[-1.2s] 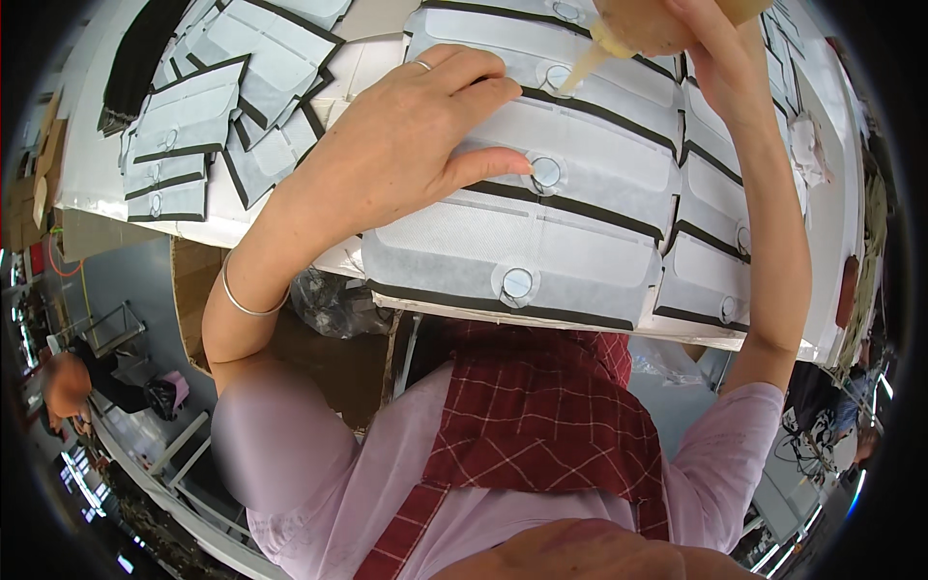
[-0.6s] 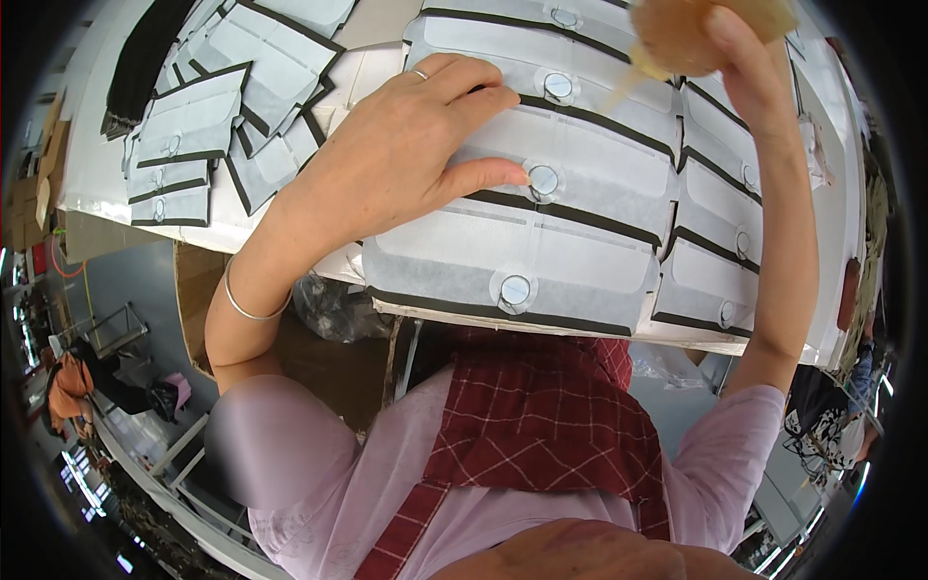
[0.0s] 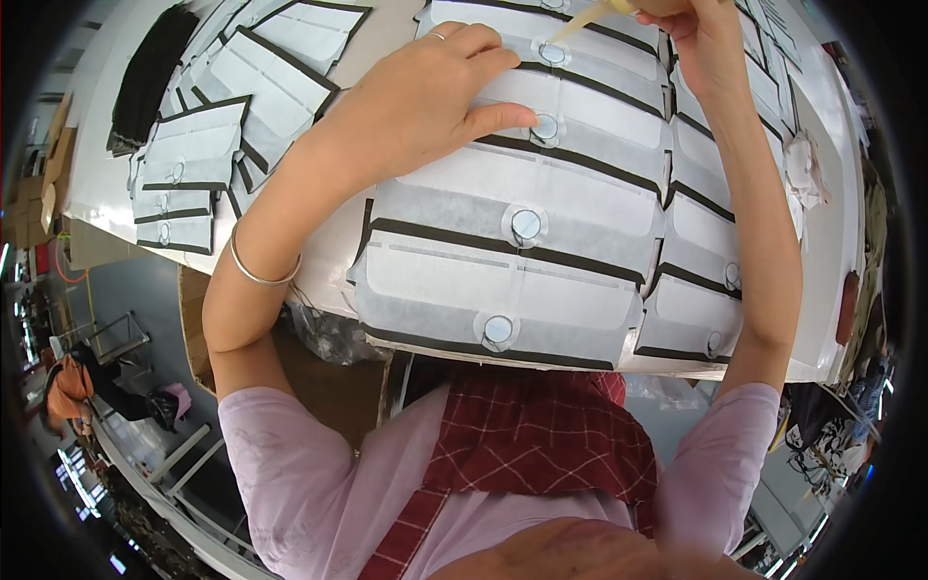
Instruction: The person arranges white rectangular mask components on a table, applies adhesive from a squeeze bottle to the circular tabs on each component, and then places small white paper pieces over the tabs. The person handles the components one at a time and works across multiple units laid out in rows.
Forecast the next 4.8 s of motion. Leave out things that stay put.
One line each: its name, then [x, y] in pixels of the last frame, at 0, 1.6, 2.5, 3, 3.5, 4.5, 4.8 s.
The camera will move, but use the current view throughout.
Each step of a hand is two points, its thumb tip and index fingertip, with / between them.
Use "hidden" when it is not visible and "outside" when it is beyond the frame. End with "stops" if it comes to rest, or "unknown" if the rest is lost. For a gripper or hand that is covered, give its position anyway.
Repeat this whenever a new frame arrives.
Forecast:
translucent squeeze bottle of amber glue: [667, 4] hidden outside outside [849, 163] [732, 211] [729, 239]
left hand: [521, 120]/[509, 62] [515, 97]/[504, 38] [532, 88]/[508, 10] [521, 85]/[502, 3] [497, 60]/outside [517, 374]/[564, 273] [513, 374]/[562, 273]

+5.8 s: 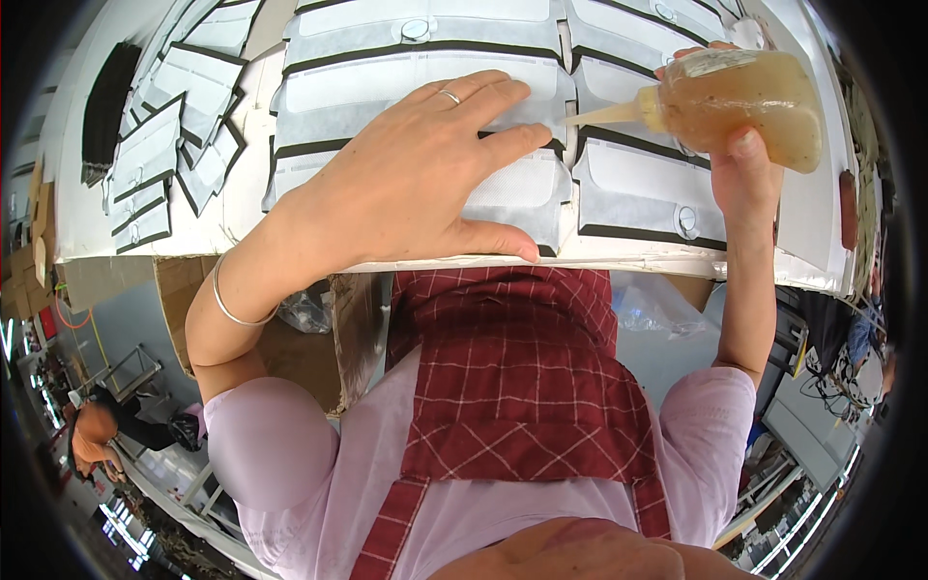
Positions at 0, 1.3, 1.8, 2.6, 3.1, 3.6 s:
translucent squeeze bottle of amber glue: [737, 106] [721, 35] [711, 39] outside outside hidden
left hand: [517, 255]/[542, 132] [524, 135]/[525, 40] [523, 163]/[531, 55] [535, 70]/outside [534, 101]/[531, 7] [536, 89]/[534, 7]
right hand: [725, 125]/[719, 62] [715, 47]/outside [682, 58]/[690, 4] outside outside unknown

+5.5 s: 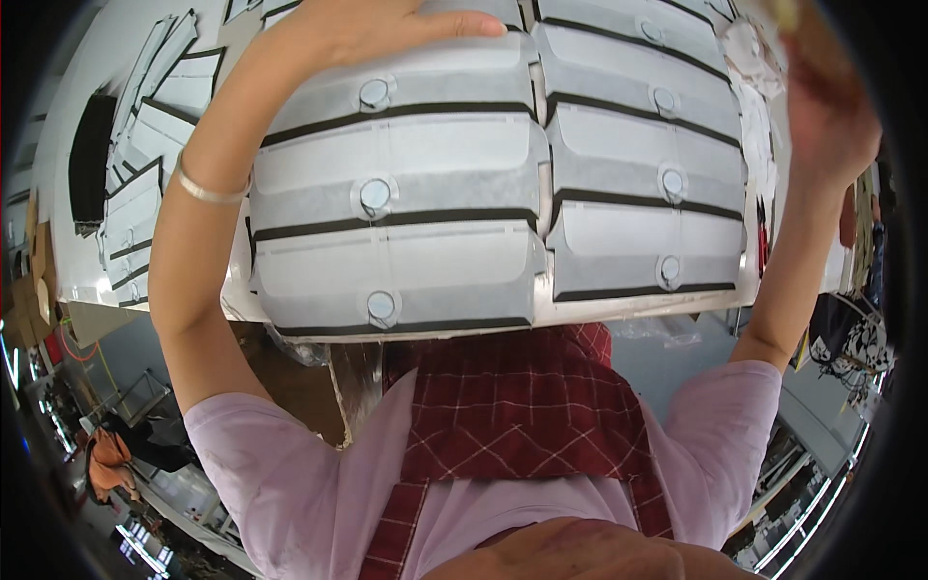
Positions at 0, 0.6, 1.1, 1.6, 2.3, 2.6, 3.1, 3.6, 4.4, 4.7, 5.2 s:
translucent squeeze bottle of amber glue: hidden [705, 216] [692, 247] [752, 104] [698, 110] [836, 111] [699, 42] [684, 36] outside outside hidden
left hand: [492, 36]/outside [508, 354]/[542, 255] [504, 359]/[544, 260] [535, 338]/[555, 215] [539, 302]/[537, 183] [541, 299]/[539, 183] [563, 216]/[551, 96] [564, 227]/[549, 102] [585, 125]/[546, 28] [590, 137]/[549, 29] [587, 142]/[549, 31]

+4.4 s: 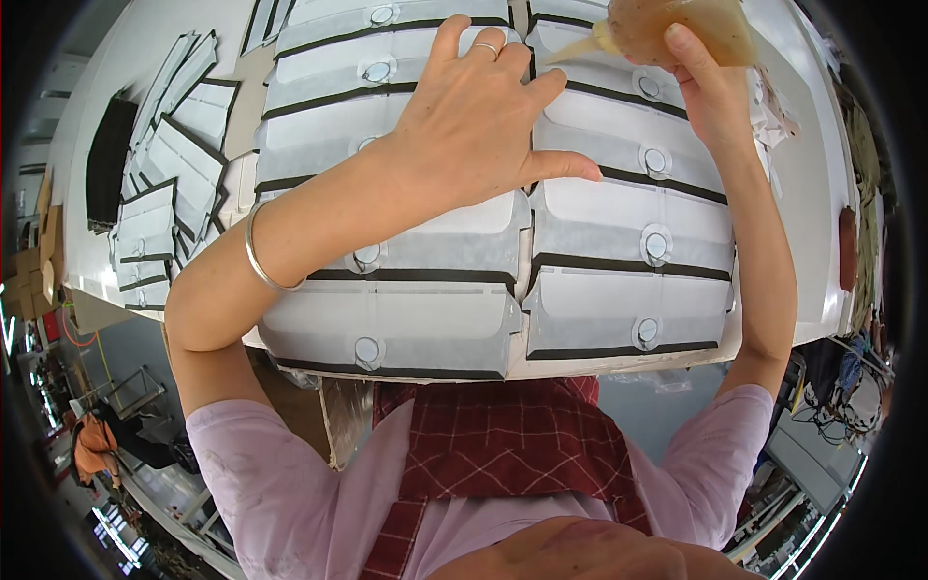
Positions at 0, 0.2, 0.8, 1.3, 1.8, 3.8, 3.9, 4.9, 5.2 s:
translucent squeeze bottle of amber glue: [677, 28] [675, 22] [812, 44] outside outside [485, 201] [486, 201] [467, 234] [689, 7]
left hand: [579, 181]/[549, 82] [583, 193]/[553, 83] [580, 196]/[552, 85] [597, 115]/[550, 28] [592, 118]/[546, 25] [492, 364]/[478, 265] [496, 365]/[484, 263] [499, 379]/[502, 286] [504, 377]/[499, 273]

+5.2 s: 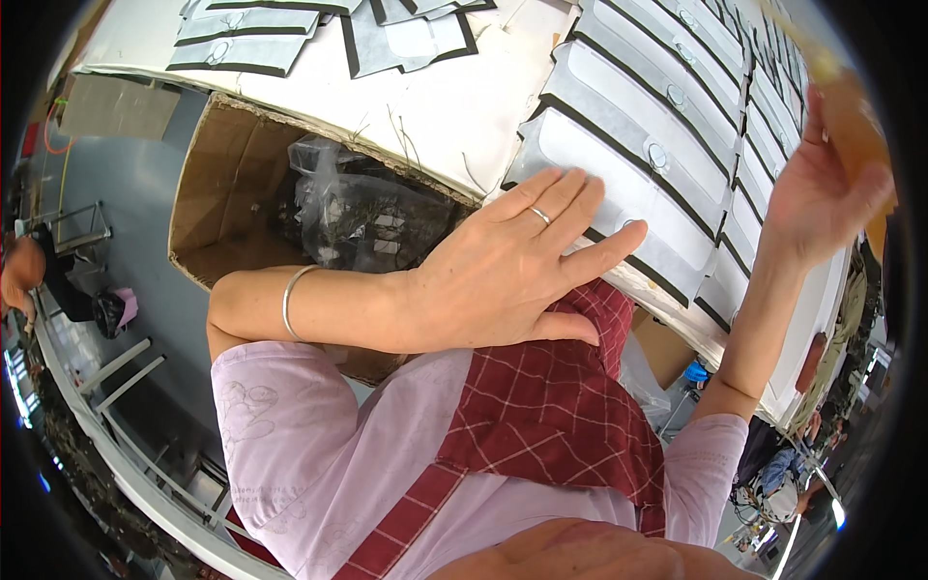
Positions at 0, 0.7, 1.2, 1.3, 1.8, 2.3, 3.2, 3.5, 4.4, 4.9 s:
translucent squeeze bottle of amber glue: [858, 145] [722, 95] hidden [787, 52] [733, 47] hidden [734, 11] hidden outside hidden
left hand: [579, 348]/[641, 235] [608, 309]/[650, 182] [642, 286]/[660, 152] [651, 255]/[661, 126] [637, 242]/[660, 122] [658, 241]/[659, 113] [675, 191]/[675, 78] [683, 189]/[677, 76] [699, 118]/[678, 18] [690, 106]/[664, 10]

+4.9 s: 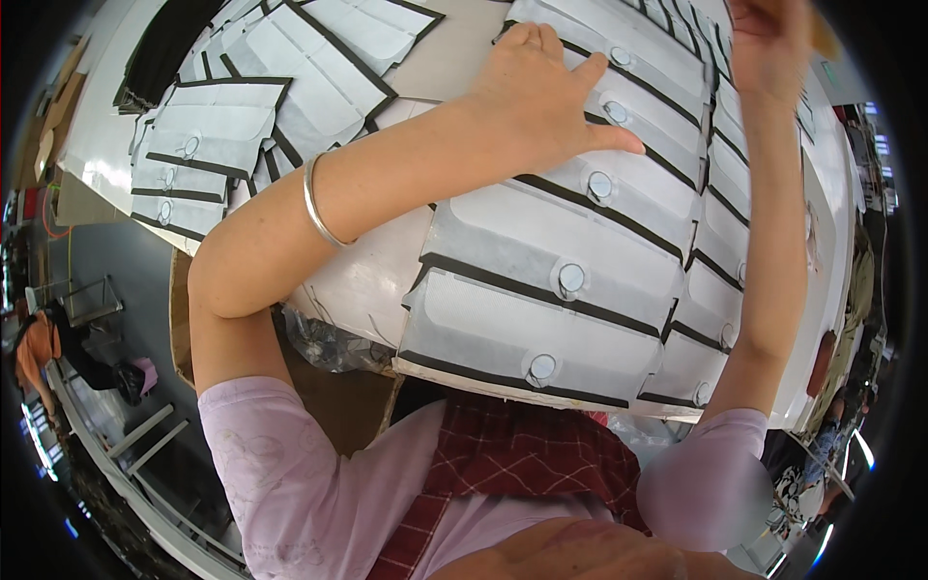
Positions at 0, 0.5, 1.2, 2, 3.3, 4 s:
translucent squeeze bottle of amber glue: hidden [871, 287] [772, 350] [766, 323] [771, 291] [794, 262]
left hand: [625, 153]/[595, 54] [535, 71]/[522, 5] [615, 375]/[671, 317] [596, 386]/[662, 325] [636, 349]/[686, 281] [681, 287]/[707, 226]

